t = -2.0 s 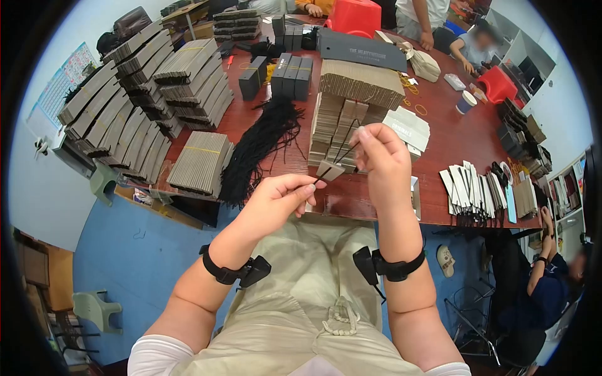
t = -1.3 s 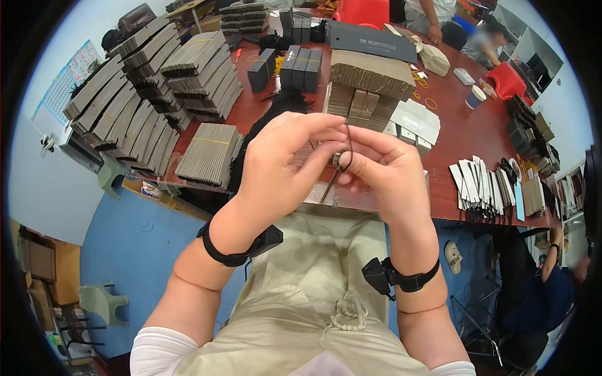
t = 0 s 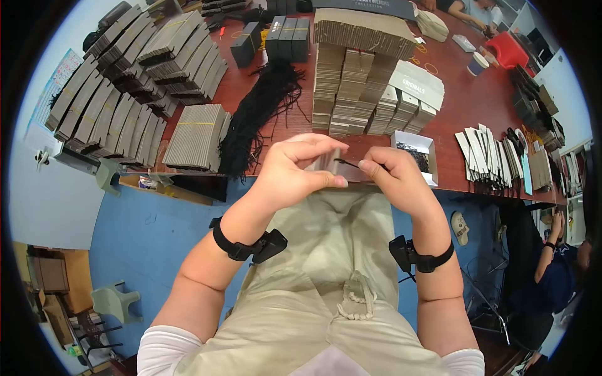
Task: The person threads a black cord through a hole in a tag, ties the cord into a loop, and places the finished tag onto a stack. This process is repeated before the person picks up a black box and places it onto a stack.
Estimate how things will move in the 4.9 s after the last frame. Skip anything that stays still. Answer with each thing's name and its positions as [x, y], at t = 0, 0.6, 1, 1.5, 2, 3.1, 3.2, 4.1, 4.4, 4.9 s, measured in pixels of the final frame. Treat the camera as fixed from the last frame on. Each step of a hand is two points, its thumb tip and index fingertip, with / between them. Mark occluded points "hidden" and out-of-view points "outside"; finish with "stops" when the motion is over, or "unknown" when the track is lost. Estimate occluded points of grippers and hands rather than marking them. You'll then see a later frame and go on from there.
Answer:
white paper hang tag: [329, 164] [376, 190] [464, 152] [461, 143] hidden hidden hidden [459, 158] stops
black cord: [349, 164] [419, 197] [474, 182] hidden hidden hidden hidden hidden hidden hidden
black box-shaped stack of tags: [365, 6] [365, 6] [365, 6] [365, 6] [365, 6] outside outside [336, 139] [343, 159] [356, 149]
left hand: [340, 182]/[343, 148] [351, 198]/[367, 164] [330, 161]/[332, 151] [330, 154]/[335, 133] [321, 157]/[323, 135] [316, 164]/[321, 146] [317, 164]/[322, 146] [349, 161]/[346, 135] [347, 178]/[340, 154] [348, 183]/[336, 168]
right hand: [364, 165]/[369, 172] [414, 193]/[416, 207] [476, 190]/[478, 197] [455, 162]/[462, 153] [383, 2]/outside [364, 7]/outside [370, 6]/outside [354, 154]/[352, 124] [340, 169]/[334, 145] [368, 144]/[371, 109]

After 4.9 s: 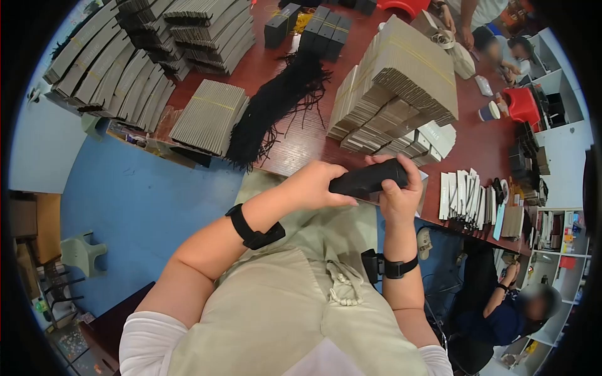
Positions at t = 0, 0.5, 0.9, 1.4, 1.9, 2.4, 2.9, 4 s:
black box-shaped stack of tags: [369, 179] [369, 183] [374, 183] [359, 175] [359, 176] [379, 173] [395, 140] [395, 129]
left hand: [353, 205]/[344, 186] [363, 196]/[367, 199] [355, 199]/[366, 167] [344, 192]/[354, 171] [346, 195]/[355, 174] [349, 203]/[369, 176] [330, 168]/[335, 164] [293, 131]/[288, 125]
right hand: [385, 186]/[396, 153] [394, 164]/[393, 150] [354, 185]/[368, 171] [347, 191]/[345, 164] [349, 193]/[345, 170] [376, 190]/[379, 166] [390, 139]/[393, 125] [380, 173]/[384, 175]

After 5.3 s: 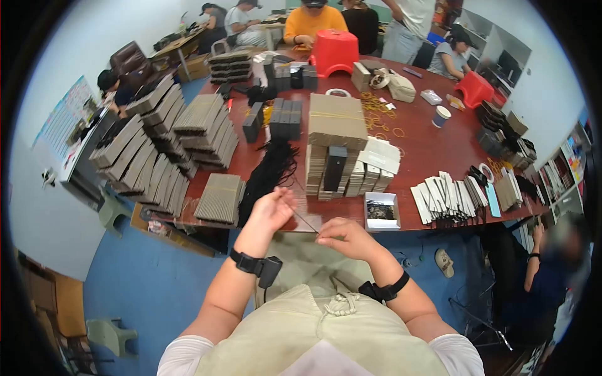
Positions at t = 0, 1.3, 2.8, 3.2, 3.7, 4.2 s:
black cord: [304, 220] [328, 208] [339, 205] [336, 205] stops
left hand: [275, 186]/[283, 190] [322, 200]/[334, 200] [330, 204]/[332, 205] stops
right hand: [323, 242]/[320, 238] [332, 205]/[327, 202] [347, 211]/[350, 196] [346, 204]/[345, 196] [349, 198]/[347, 199] [340, 202]/[337, 201]

